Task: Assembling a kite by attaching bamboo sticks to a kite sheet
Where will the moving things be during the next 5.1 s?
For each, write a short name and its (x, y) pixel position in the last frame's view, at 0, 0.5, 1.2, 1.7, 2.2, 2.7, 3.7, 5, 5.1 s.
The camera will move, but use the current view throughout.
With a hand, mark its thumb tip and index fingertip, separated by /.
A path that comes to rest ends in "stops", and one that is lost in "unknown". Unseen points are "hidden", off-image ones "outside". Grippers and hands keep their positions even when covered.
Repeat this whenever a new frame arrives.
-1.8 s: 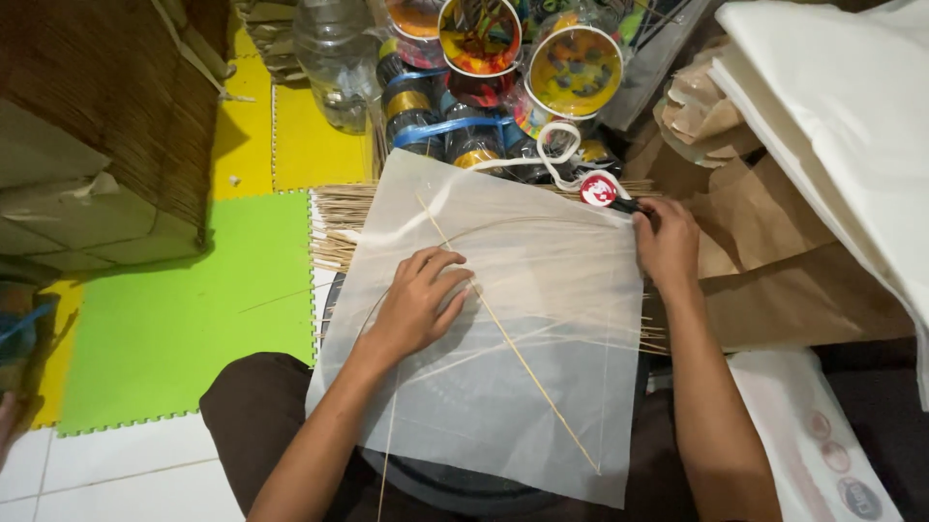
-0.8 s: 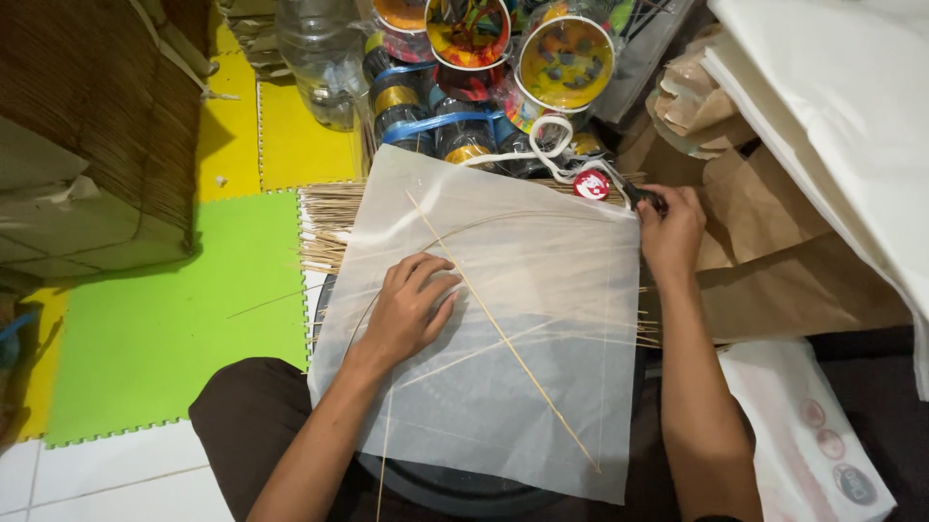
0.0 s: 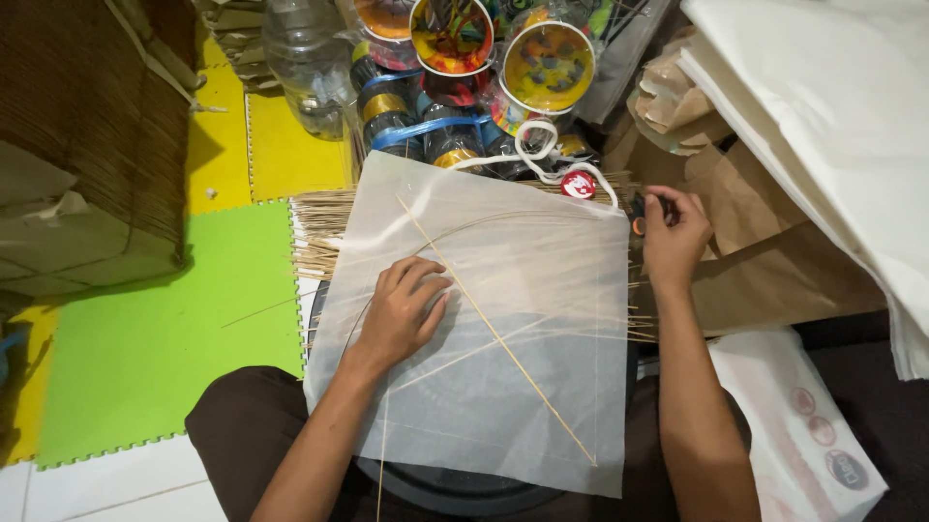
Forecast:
translucent white kite sheet with bamboo frame: (486, 322) (485, 320) (485, 321) (484, 322) (483, 319) (476, 319) (467, 307) stops
black scissors with orange handle rings: (643, 209) (637, 197) (628, 195) stops
left hand: (446, 297)/(450, 287) (448, 298)/(448, 290) (446, 298)/(448, 290) (447, 299)/(449, 291) (446, 299)/(450, 292) (435, 283)/(443, 266) (394, 192)/(373, 159) stops
right hand: (651, 201)/(651, 189) (628, 210)/(631, 183) (619, 211)/(623, 199) (618, 213)/(620, 202) (623, 213)/(625, 207) (534, 205)/(540, 210) (405, 186)/(402, 150) (415, 169)/(413, 144) (421, 158)/(420, 136)

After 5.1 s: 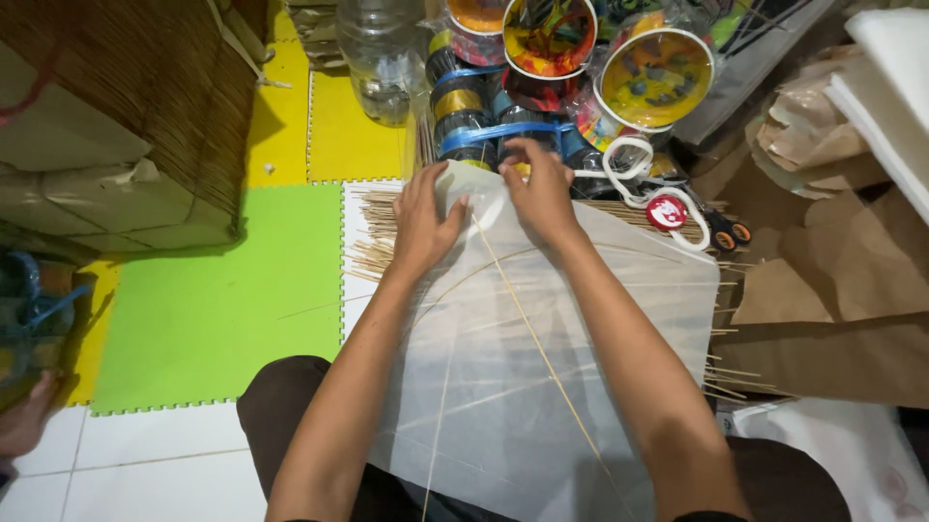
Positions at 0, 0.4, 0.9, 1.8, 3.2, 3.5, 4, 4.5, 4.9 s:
translucent white kite sheet with bamboo frame: (533, 336) (534, 340) (533, 342) (531, 340) (551, 364) (550, 363) (538, 358) stops
left hand: (465, 199)/(448, 162) (462, 201)/(448, 166) (461, 211)/(470, 195) (455, 202)/(461, 178) (590, 289)/(581, 314) (611, 286)/(599, 289) (726, 301)/(723, 300) (731, 317)/(720, 320) (615, 291)/(615, 295)
right hand: (503, 169)/(505, 146) (504, 205)/(481, 191) (510, 215)/(486, 207) (507, 193)/(503, 179) (634, 297)/(634, 292) (655, 280)/(646, 298) (762, 282)/(767, 274) (759, 264)/(753, 279) (703, 281)/(711, 276)

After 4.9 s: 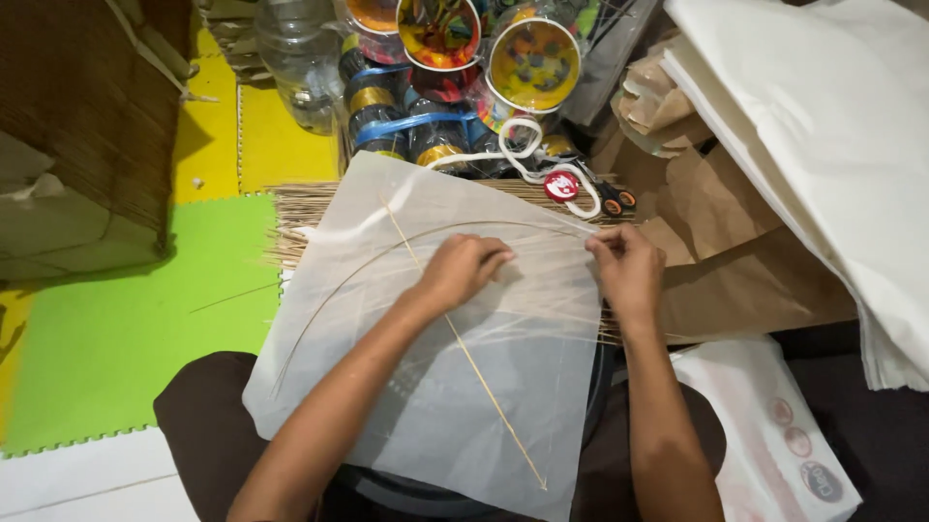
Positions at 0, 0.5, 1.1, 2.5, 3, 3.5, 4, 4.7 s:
translucent white kite sheet with bamboo frame: (447, 322) (444, 321) (430, 306) (434, 309) stops
left hand: (509, 256)/(512, 260) (418, 259)/(419, 253) (391, 255)/(396, 248) (451, 276)/(448, 277) (452, 275)/(444, 282) (443, 269)/(440, 274) (414, 286)/(416, 283) (405, 280)/(406, 276)
right hand: (589, 241)/(595, 235) (465, 258)/(464, 248) (458, 247)/(458, 247) (458, 282)/(463, 258) (461, 282)/(465, 259) (466, 268)/(468, 252) (441, 295)/(441, 292) (420, 315)/(425, 314)

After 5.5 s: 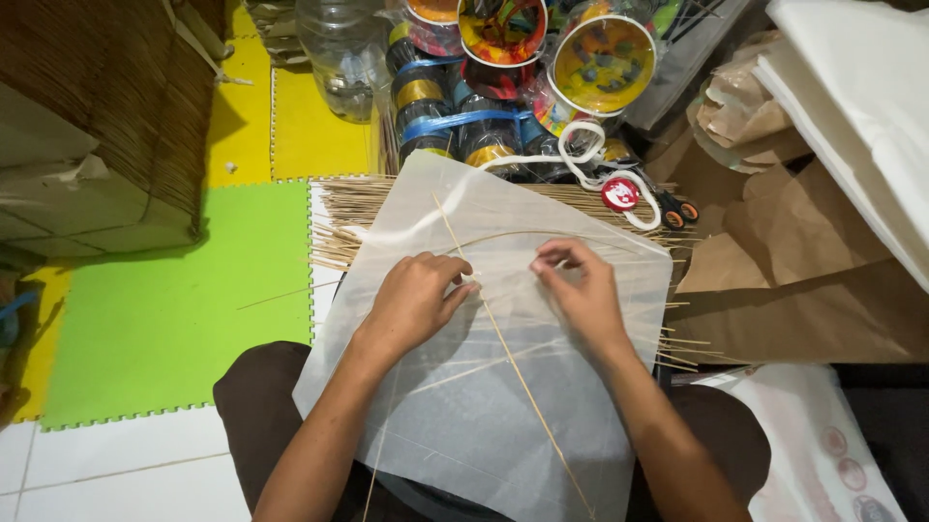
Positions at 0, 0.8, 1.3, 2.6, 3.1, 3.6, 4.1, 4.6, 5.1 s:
translucent white kite sheet with bamboo frame: (496, 325) (497, 331) (497, 332) (498, 326) (498, 326) (498, 326) (494, 327) (498, 341) (500, 348)
left hand: (468, 290)/(470, 276) (476, 294)/(478, 282) (482, 294)/(482, 291) (505, 314)/(503, 306) (516, 324)/(510, 318) (513, 314)/(502, 319) (498, 302)/(495, 302) (480, 301)/(483, 292) (417, 327)/(413, 300)
right hand: (531, 268)/(537, 252) (587, 240)/(596, 225) (562, 259)/(555, 270) (517, 312)/(512, 298) (516, 319)/(509, 308) (514, 321)/(513, 335) (616, 252)/(610, 243) (662, 233)/(671, 214) (671, 225)/(677, 207)

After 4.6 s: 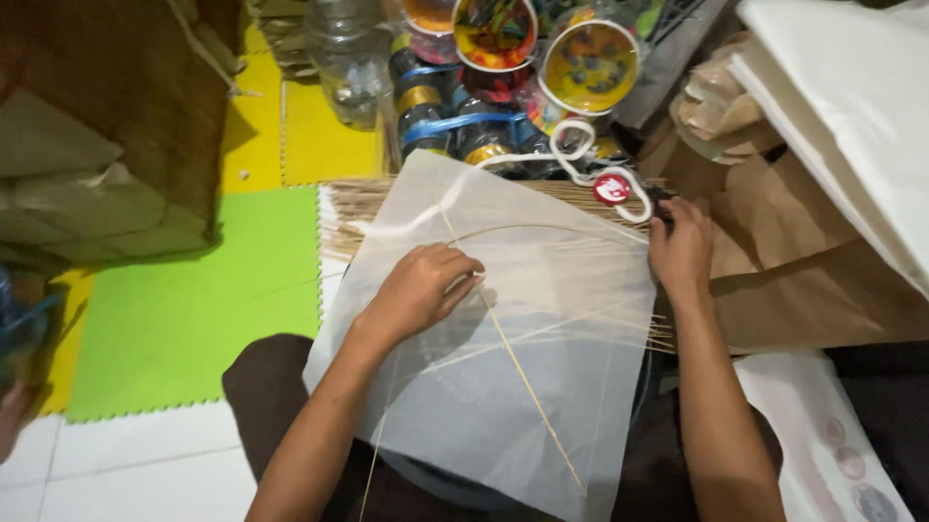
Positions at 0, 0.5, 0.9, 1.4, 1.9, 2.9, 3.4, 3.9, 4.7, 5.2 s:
left hand: (476, 281)/(478, 274) (417, 308)/(413, 283) (353, 312)/(354, 285) (337, 316)/(330, 284) (335, 315)/(332, 289) (416, 303)/(423, 295) (481, 347)/(502, 336) (496, 384)/(504, 355) (507, 378)/(518, 347) (505, 378)/(518, 352)
right hand: (653, 222)/(661, 203) (663, 214)/(669, 197) (659, 215)/(670, 199) (675, 213)/(678, 200) (663, 216)/(669, 205) (638, 213)/(642, 214) (626, 233)/(625, 247) stops

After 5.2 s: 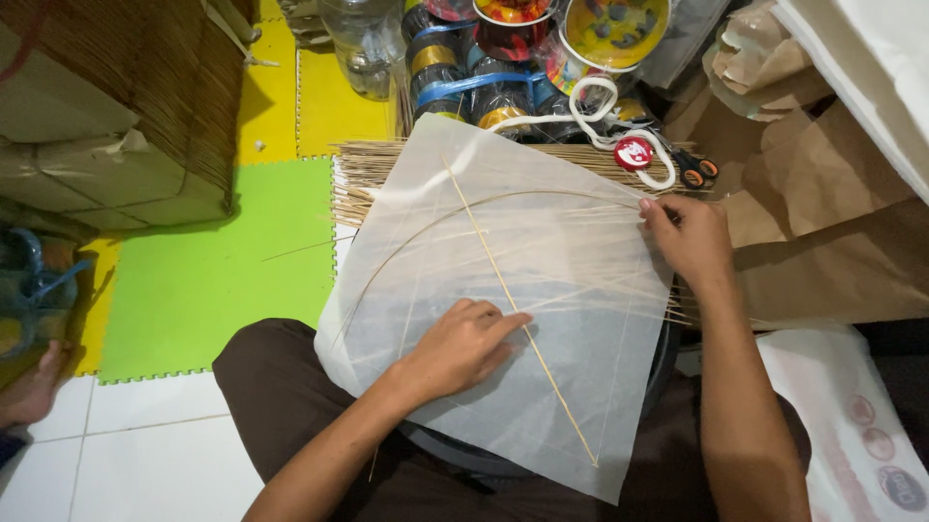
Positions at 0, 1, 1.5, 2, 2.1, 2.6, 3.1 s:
left hand: (512, 346)/(526, 320) (471, 262)/(479, 238) (470, 279)/(475, 252) stops
right hand: (645, 204)/(645, 219) (511, 267)/(505, 237) (496, 256)/(488, 236) (501, 249)/(498, 235) (500, 252)/(493, 235) (502, 254)/(495, 241) (504, 250)/(505, 242)

